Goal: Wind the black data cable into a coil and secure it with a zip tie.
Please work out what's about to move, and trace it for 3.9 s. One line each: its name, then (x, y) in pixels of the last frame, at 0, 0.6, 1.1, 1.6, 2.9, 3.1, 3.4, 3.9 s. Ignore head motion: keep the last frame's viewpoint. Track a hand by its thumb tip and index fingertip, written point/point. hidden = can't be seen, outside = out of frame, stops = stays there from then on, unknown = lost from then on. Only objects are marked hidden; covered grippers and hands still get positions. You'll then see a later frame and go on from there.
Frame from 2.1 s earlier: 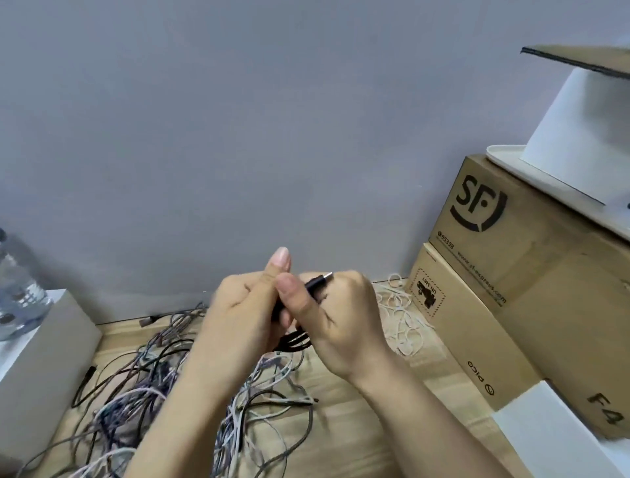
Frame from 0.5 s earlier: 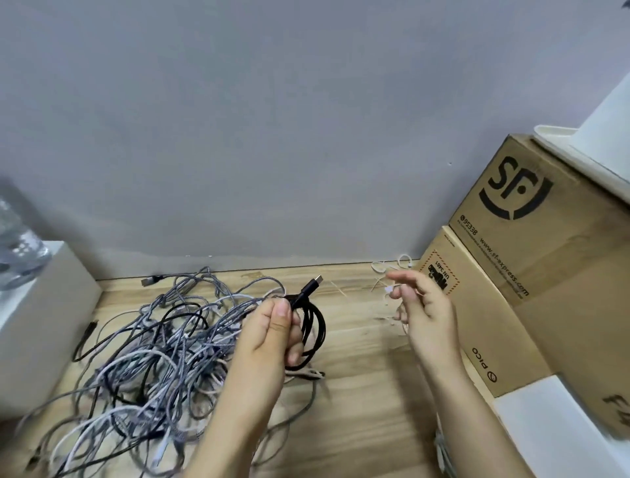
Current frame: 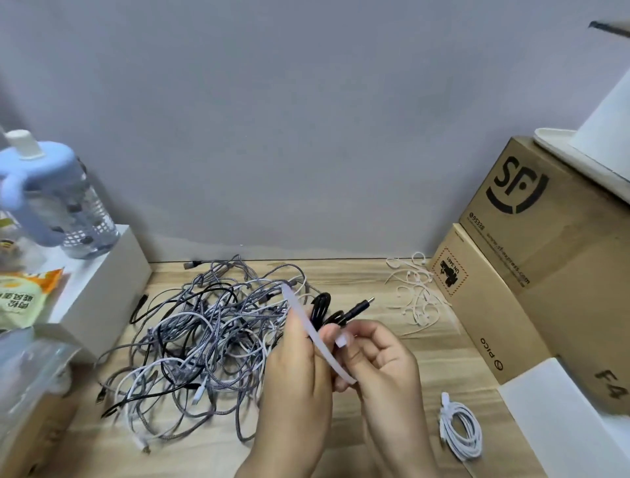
black data cable: (325, 312) (347, 327) (333, 329) (337, 345) (328, 343) (329, 344) (330, 350) (341, 389)
white zip tie: (320, 343) (327, 330) (310, 345) (325, 337) (325, 364) (326, 363) (317, 354) (335, 391)
left hand: (335, 324)/(332, 327) (356, 339)/(347, 328) (343, 360)/(329, 333) (331, 339)/(342, 348) (323, 341)/(317, 378) (332, 337)/(331, 372) (332, 350)/(333, 381) (350, 401)/(347, 385)
right hand: (337, 333)/(340, 338) (336, 347)/(348, 355) (331, 381)/(325, 360) (337, 360)/(335, 367) (345, 391)/(356, 424) (347, 391)/(358, 421) (330, 375)/(343, 420) (337, 372)/(339, 374)

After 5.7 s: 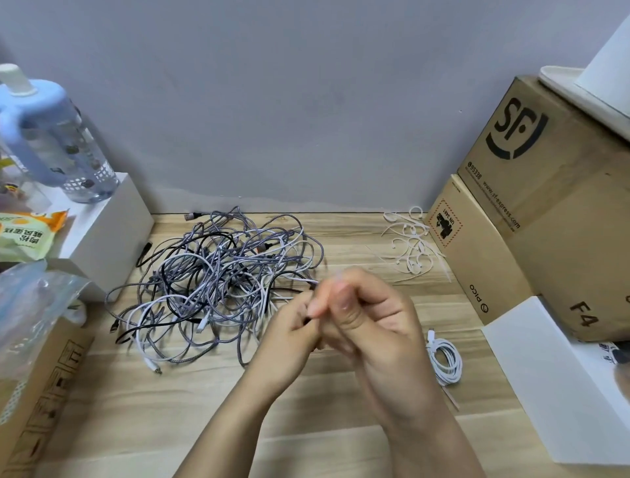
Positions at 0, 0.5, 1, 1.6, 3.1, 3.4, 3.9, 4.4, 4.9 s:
black data cable: (309, 317) (300, 294) (324, 314) (329, 319) (323, 343) (315, 356) (277, 307) (271, 316) (281, 310)
white zip tie: hidden (345, 326) (337, 324) (332, 331) (336, 332) (330, 348) (302, 311) (272, 319) (275, 319)
left hand: (332, 315)/(327, 325) (336, 312)/(311, 323) (360, 345)/(340, 347) (353, 348)/(358, 345) (316, 309)/(356, 324) (333, 312)/(353, 349) (296, 309)/(318, 290) (269, 271)/(278, 275) (270, 268)/(277, 270)
right hand: (334, 287)/(302, 315) (372, 299)/(376, 323) (356, 323)/(365, 341) (349, 329)/(362, 345) (348, 279)/(344, 291) (325, 307)/(321, 316) (299, 332)/(322, 345) (275, 360)/(305, 401) (275, 356)/(306, 390)

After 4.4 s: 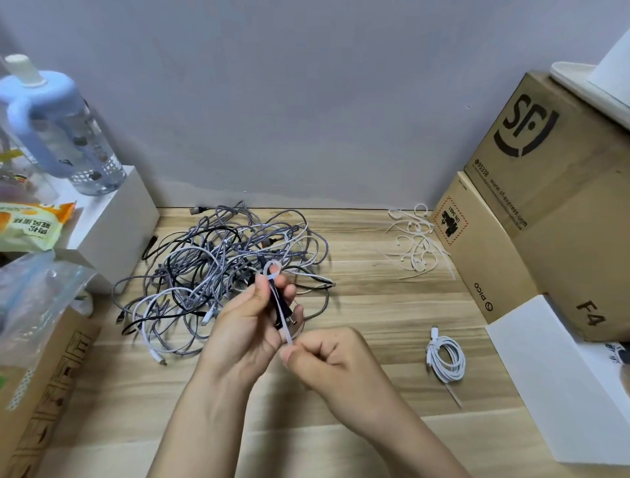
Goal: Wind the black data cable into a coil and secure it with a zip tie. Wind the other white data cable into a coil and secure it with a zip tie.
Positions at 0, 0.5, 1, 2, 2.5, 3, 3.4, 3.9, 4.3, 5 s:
black data cable: (278, 307) (287, 303) (339, 345) (433, 353) (425, 347) stops
white zip tie: (280, 310) (281, 311) (285, 393) (419, 394) (408, 349) stops
white data cable: hidden hidden hidden hidden hidden (299, 281) (317, 268) (307, 272) (304, 261) (322, 239)
left hand: (276, 264)/(283, 268) (275, 262)/(283, 263) (330, 320)/(341, 331) (410, 333)/(430, 356) (367, 334)/(372, 331) (285, 287)/(279, 263) (244, 252)/(248, 255) (266, 261)/(270, 258) (281, 317)/(288, 310) (296, 312)/(311, 312)
right hand: (281, 351)/(311, 392) (281, 347)/(312, 382) (338, 323)/(319, 330) (428, 347)/(433, 334) (358, 307)/(355, 289) (310, 286)/(308, 284) (341, 277)/(338, 275) (312, 281)/(312, 276) (307, 288)/(307, 283) (319, 249)/(315, 260)

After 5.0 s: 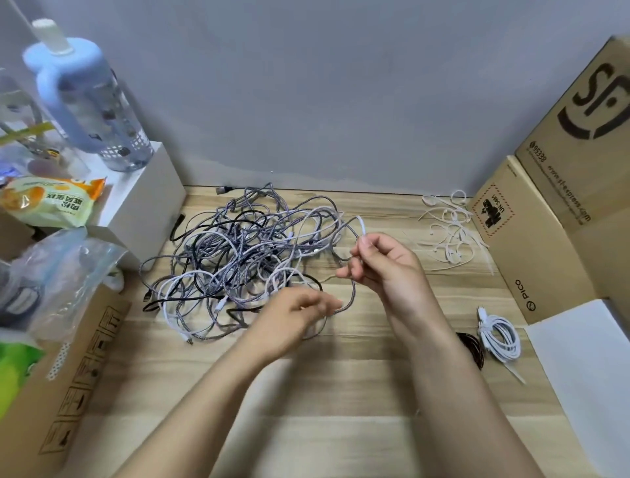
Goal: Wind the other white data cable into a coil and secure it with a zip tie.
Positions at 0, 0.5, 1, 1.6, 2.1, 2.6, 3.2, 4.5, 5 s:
white data cable: (360, 229) (345, 253) (298, 327) (327, 319) (300, 290) (305, 293) (384, 323) (363, 429) (318, 383)
left hand: (326, 303)/(342, 304) (303, 237)/(317, 233) (302, 267)/(313, 259) (325, 304)/(335, 313) (278, 255)/(279, 253) (321, 279)/(324, 271) (345, 303)/(358, 295) (329, 306)/(342, 335) (326, 323)/(344, 319)
right hand: (356, 239)/(352, 251) (367, 257)/(382, 290) (334, 283)/(332, 297) (308, 284)/(311, 276) (285, 300)/(319, 306) (303, 272)/(310, 274) (344, 305)/(347, 304) (350, 332)/(331, 349) (303, 393)/(307, 386)

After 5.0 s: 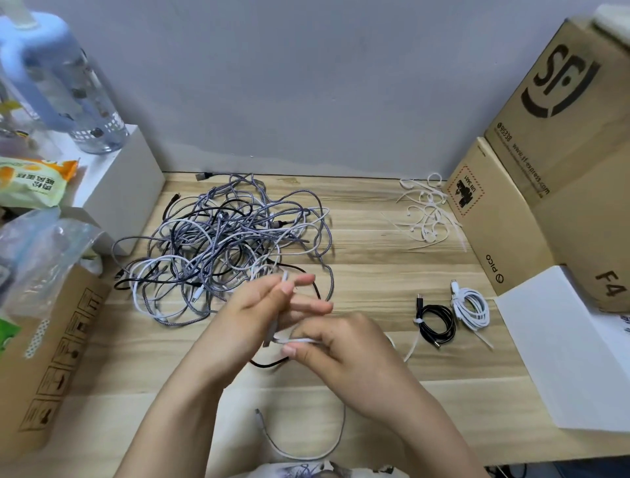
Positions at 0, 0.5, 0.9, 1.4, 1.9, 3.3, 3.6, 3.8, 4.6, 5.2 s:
white data cable: (290, 339) (306, 304) (295, 292) (291, 314) (298, 329) (358, 320) (309, 274) (274, 277) (297, 305) (315, 288)
left hand: (298, 285)/(317, 282) (308, 286)/(332, 305) (268, 259)/(298, 248) (317, 285)/(313, 251) (326, 303)/(341, 347) (333, 288)/(338, 356) (302, 248)/(329, 265) (280, 241)/(307, 228) (304, 262)/(308, 300) (335, 285)/(343, 277)
right hand: (275, 345)/(280, 343) (326, 282)/(320, 289) (286, 317)/(294, 343) (293, 348)/(307, 347) (318, 312)/(321, 313) (312, 338)/(350, 323) (313, 298)/(310, 324) (290, 337)/(296, 356) (346, 287)/(334, 301) (293, 354)/(300, 358)

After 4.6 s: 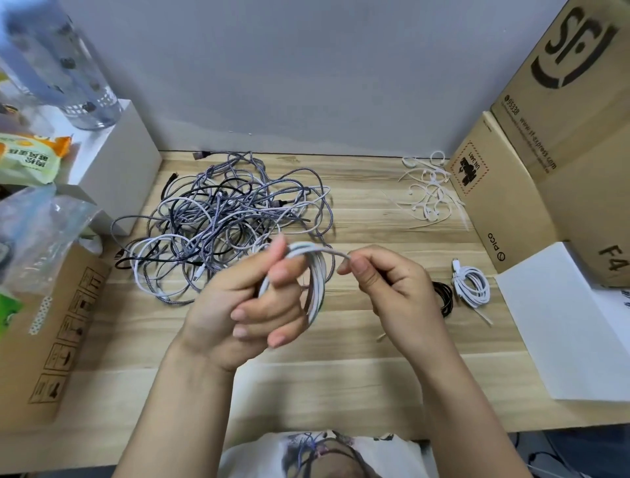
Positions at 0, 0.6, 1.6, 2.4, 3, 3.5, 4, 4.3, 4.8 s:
white data cable: (300, 276) (318, 261) (335, 230) (298, 217) (300, 234) (315, 269) (327, 274) (320, 265) (326, 273)
white zip tie: hidden hidden hidden (429, 212) (386, 201) (315, 311) (326, 260) (314, 276) (304, 295)
left hand: (306, 232)/(312, 269) (338, 259)/(345, 250) (320, 188)/(328, 232) (296, 212)/(301, 224) (292, 226)/(300, 238) (319, 267)/(323, 284) (335, 282)/(333, 293) (317, 274)/(327, 278) (332, 282)/(335, 283)
right hand: (349, 259)/(337, 273) (296, 325)/(303, 329) (320, 204)/(350, 236) (424, 221)/(434, 220) (387, 219)/(381, 228) (329, 290)/(333, 290) (338, 296)/(357, 304) (331, 306)/(353, 312) (320, 306)/(343, 312)

